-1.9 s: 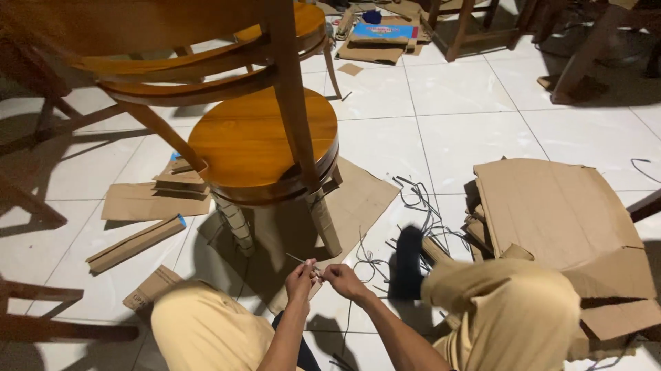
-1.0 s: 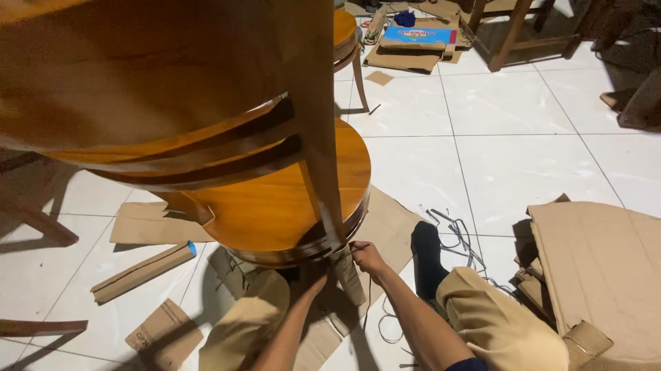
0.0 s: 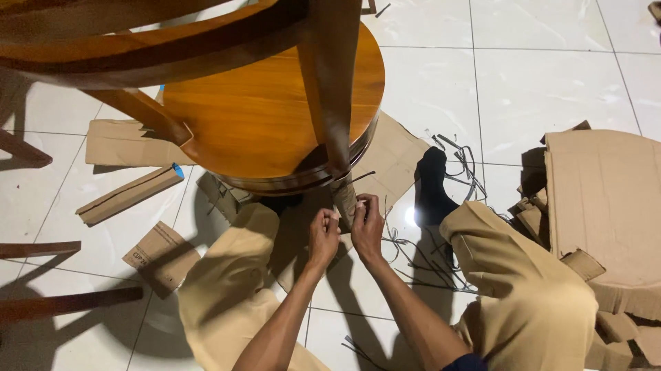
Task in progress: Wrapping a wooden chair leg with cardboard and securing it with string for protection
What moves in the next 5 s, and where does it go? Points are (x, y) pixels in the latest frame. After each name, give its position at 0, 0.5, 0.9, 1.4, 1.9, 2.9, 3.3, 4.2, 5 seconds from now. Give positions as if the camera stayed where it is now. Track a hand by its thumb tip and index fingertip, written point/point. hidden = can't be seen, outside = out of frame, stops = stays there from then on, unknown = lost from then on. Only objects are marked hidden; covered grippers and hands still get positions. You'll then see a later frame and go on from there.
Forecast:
gray plastic string: (346, 213) (337, 219) (336, 221) (328, 230) (334, 218) (340, 215) (336, 215) (332, 215) (345, 211)
left hand: (334, 217)/(337, 219) (345, 234)/(349, 231) (330, 223)/(334, 227) (331, 223)/(334, 228) (321, 215)/(333, 217) (335, 214)/(333, 217) (332, 214)/(332, 218) (326, 217)/(329, 226) (337, 218)/(334, 217)
right hand: (363, 207)/(356, 199) (342, 215)/(333, 212) (343, 213)/(338, 210) (345, 214)/(342, 211) (345, 213)/(344, 216) (342, 214)/(342, 216) (341, 214)/(339, 215) (340, 215)/(341, 217) (361, 201)/(357, 203)

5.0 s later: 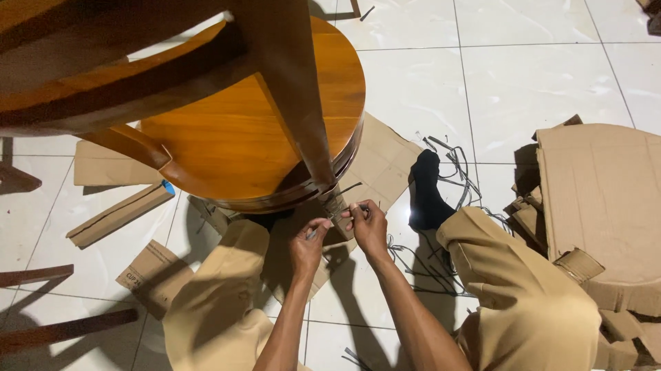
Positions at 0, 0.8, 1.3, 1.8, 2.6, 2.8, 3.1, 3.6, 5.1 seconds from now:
gray plastic string: (338, 217) (339, 208) (344, 203) (337, 218) (343, 214) (341, 215) (338, 219) (335, 216) (336, 212)
left hand: (331, 225)/(328, 224) (312, 232)/(316, 229) (333, 218)/(323, 227) (327, 217)/(334, 227) (340, 213)/(331, 216) (339, 213)/(329, 216) (337, 215)/(332, 219) (335, 217)/(334, 219) (330, 219)/(330, 219)
right hand: (354, 207)/(350, 209) (361, 194)/(354, 200) (361, 194)/(358, 194) (344, 213)/(343, 221) (346, 217)/(345, 216) (345, 215)/(343, 212) (340, 210)/(340, 210) (337, 211)/(337, 210) (337, 210)/(337, 218)

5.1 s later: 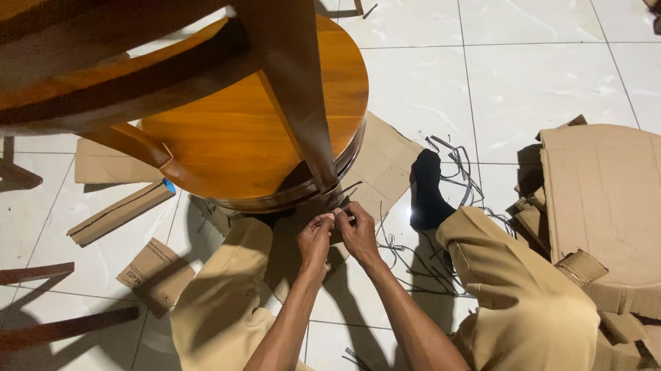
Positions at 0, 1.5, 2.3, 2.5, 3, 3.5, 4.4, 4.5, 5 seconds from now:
gray plastic string: (337, 212) (344, 194) stops
gray plastic string: hidden hidden hidden hidden hidden (449, 204) (337, 283) (337, 290) (357, 234)
left hand: (331, 219)/(330, 219) outside (296, 271)/(285, 263) (314, 274)/(293, 257) (365, 285)/(363, 275) (361, 297)/(363, 289) (332, 275)/(343, 271) (315, 270)/(329, 265) (316, 230)/(307, 227)
right hand: (338, 210)/(338, 218) (338, 269)/(339, 257) (389, 196)/(380, 203) (351, 248)/(351, 247) (394, 236)/(390, 229) (438, 214)/(437, 211) (344, 298)/(344, 289) (350, 300)/(347, 300) (414, 231)/(409, 234)

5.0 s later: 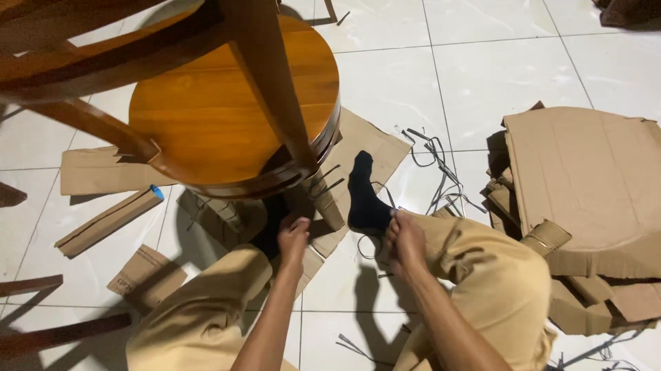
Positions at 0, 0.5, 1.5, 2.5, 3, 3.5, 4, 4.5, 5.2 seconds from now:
gray plastic string: (346, 223) (324, 198) (327, 215) (320, 220) (320, 222) (315, 232) (312, 232) (315, 239) (315, 238)
left hand: (307, 224)/(298, 222) (322, 213)/(318, 222) (301, 229)/(300, 224) (301, 210)/(306, 207) (304, 217)/(304, 214) (297, 234)/(298, 236) (298, 231)/(302, 232) (312, 236)/(315, 236) (313, 232)/(315, 233)
right hand: (398, 213)/(394, 216) (333, 188)/(327, 189) (362, 197)/(357, 199) (324, 211)/(324, 212) (333, 211)/(329, 214) (332, 224)/(327, 227) (325, 234)/(325, 236) (320, 238)/(321, 241) (313, 250)/(313, 249)

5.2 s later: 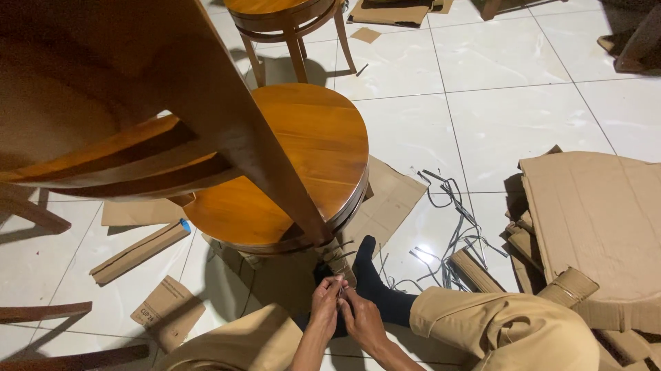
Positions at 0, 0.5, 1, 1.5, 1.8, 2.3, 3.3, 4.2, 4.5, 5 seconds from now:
gray plastic string: (342, 288) (344, 280) (347, 287) (337, 280) (335, 277) (344, 282) (338, 272) (336, 272) (338, 275) (340, 276)
left hand: (339, 279)/(341, 280) (342, 281)/(342, 282) (339, 280)/(338, 280) (340, 284)/(341, 281) (342, 289)/(343, 283) (344, 287)/(346, 284) (331, 277)/(332, 274) (331, 278)/(334, 275) (335, 281)/(339, 281) (326, 282)/(334, 282)
right hand: (342, 303)/(341, 301) (351, 282)/(351, 282) (358, 285)/(355, 284) (341, 276)/(342, 278) (335, 274)/(338, 273) (347, 271)/(348, 273) (344, 273)/(342, 271) (340, 278)/(342, 277) (342, 274)/(346, 273) (350, 267)/(351, 272)

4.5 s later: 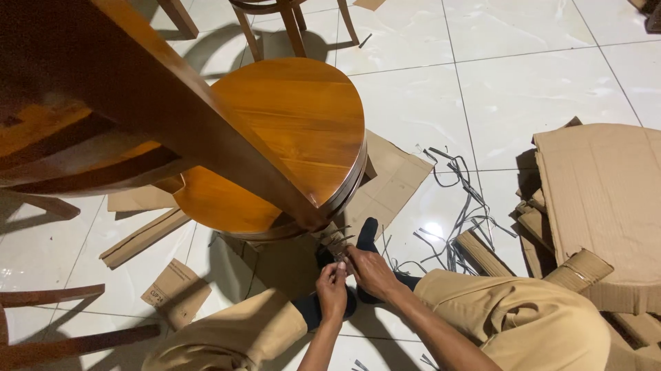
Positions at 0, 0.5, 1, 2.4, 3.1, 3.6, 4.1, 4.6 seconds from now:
gray plastic string: (344, 261) (346, 262) (342, 251) (343, 240) (340, 245) stops
left hand: (342, 266)/(346, 266) (333, 268)/(341, 267) (326, 270)/(336, 272) (338, 255)/(339, 255) (336, 250)/(337, 253) (344, 252)/(339, 255) stops
right hand: (347, 260)/(351, 259) (355, 253)/(357, 258) (358, 239)/(356, 245) (352, 228)/(354, 234) (348, 245)/(351, 247) (348, 256)/(349, 265) (346, 252)/(351, 254) (348, 249)/(347, 250)

